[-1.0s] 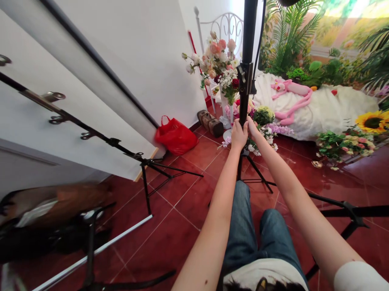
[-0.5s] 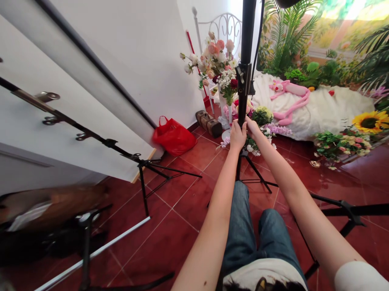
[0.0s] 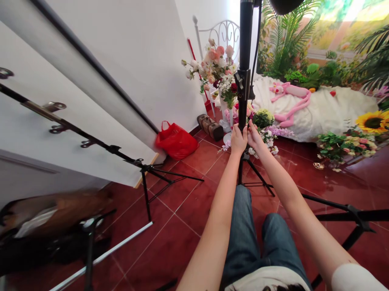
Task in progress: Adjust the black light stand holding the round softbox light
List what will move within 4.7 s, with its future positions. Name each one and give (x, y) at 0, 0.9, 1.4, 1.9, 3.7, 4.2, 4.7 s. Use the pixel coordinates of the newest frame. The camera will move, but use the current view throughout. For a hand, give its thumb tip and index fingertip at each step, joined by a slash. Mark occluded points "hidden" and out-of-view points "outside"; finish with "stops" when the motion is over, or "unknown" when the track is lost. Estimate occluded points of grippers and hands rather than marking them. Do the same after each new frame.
black light stand with dome reflector lamp: (243, 99) (244, 97) (243, 98) (270, 134) stops
black light stand with yellow-chip LED light: (377, 215) (377, 215) (377, 215) (377, 215) outside outside outside
left hand: (246, 127)/(242, 125) (247, 126)/(242, 125) (247, 126)/(242, 125) (303, 155)/(302, 152) outside outside outside
right hand: (248, 117)/(243, 123) (246, 120)/(248, 126) (277, 144)/(277, 147) outside outside outside unknown

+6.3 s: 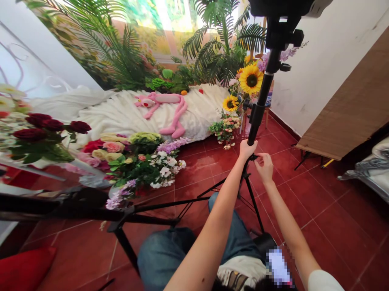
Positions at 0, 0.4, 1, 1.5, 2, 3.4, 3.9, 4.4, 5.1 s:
black light stand with dome reflector lamp: (70, 207) (70, 207) (70, 207) (70, 207) (70, 207) (70, 207) (70, 207) outside outside
black light stand with yellow-chip LED light: (257, 118) (257, 118) (257, 119) (260, 117) (258, 116) (253, 116) (246, 158) stops
left hand: (257, 141)/(253, 147) (256, 141)/(253, 147) (257, 141)/(253, 146) (256, 142)/(253, 146) (256, 142)/(253, 146) (226, 174)/(225, 171) unknown
right hand: (256, 159)/(255, 156) (254, 156)/(258, 164) (258, 152)/(253, 163) (258, 151)/(253, 161) (251, 160)/(259, 161) (252, 153)/(250, 166) (239, 165)/(240, 174) (174, 202)/(186, 206) (79, 193)/(71, 195)

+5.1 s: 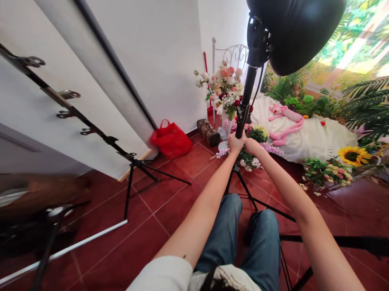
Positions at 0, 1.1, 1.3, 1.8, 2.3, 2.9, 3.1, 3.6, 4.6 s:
black light stand with dome reflector lamp: (243, 117) (242, 120) (242, 120) (242, 121) (242, 121) (241, 121) (242, 120) (240, 123) (239, 135)
left hand: (243, 132)/(243, 137) (244, 132)/(243, 136) (243, 133)/(243, 136) (244, 133)/(243, 137) (243, 133)/(243, 138) (243, 133)/(243, 138) (243, 133)/(243, 138) (244, 139)/(241, 140) (243, 148)/(237, 145)
right hand: (246, 147)/(242, 144) (246, 147)/(244, 138) (246, 146)/(243, 140) (243, 143)/(243, 142) (242, 142)/(240, 139) (246, 152)/(244, 145) (250, 146)/(252, 137) (233, 117)/(232, 95) (246, 154)/(245, 143)

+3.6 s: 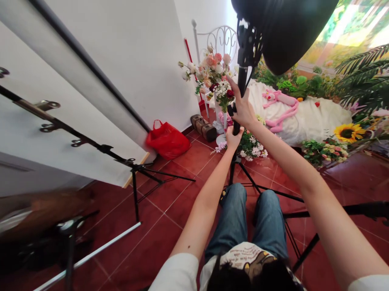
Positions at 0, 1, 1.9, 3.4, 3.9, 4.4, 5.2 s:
black light stand with dome reflector lamp: (238, 113) (236, 127) (236, 125) (235, 124) (235, 123) (236, 124) (252, 139)
left hand: (243, 129)/(239, 130) (243, 138)/(236, 136) stops
right hand: (229, 107)/(226, 84) (246, 144)/(244, 133) (244, 127)/(247, 128) (239, 129)/(240, 131) unknown

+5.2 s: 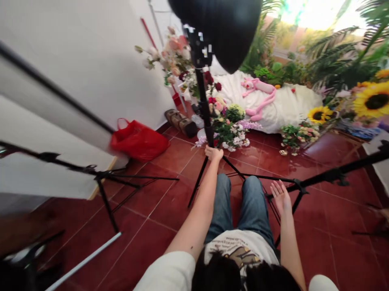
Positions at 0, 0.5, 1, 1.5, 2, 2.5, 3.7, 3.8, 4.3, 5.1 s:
black light stand with dome reflector lamp: (225, 126) (241, 134) stops
black light stand with yellow-chip LED light: (334, 174) (334, 174) outside outside outside outside (366, 161) (359, 160) (362, 161) (358, 160)
right hand: (282, 186)/(279, 181) (320, 198)/(318, 194) (352, 181)/(349, 184) (347, 177)/(344, 191) (351, 185)/(358, 192) (384, 134)/outside (349, 169)/(354, 161) (354, 178)/(359, 173) (343, 181)/(336, 186) (348, 180)/(340, 185)

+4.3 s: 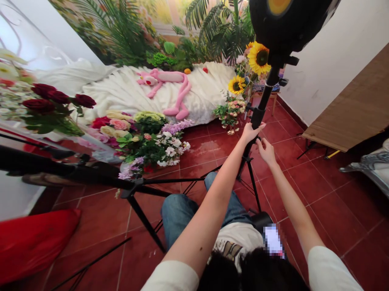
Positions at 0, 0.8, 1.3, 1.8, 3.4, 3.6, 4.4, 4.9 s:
black light stand with dome reflector lamp: (79, 174) (79, 174) (79, 174) (79, 174) hidden outside outside outside
black light stand with yellow-chip LED light: (257, 117) (257, 117) (257, 118) (257, 118) (251, 139) stops
right hand: (257, 140)/(258, 146) (260, 137)/(260, 143) (254, 140)/(260, 142) (255, 138)/(259, 143) (226, 139)/(233, 140) (151, 146)/(159, 148) (70, 160)/(79, 160) (72, 165)/(79, 159)

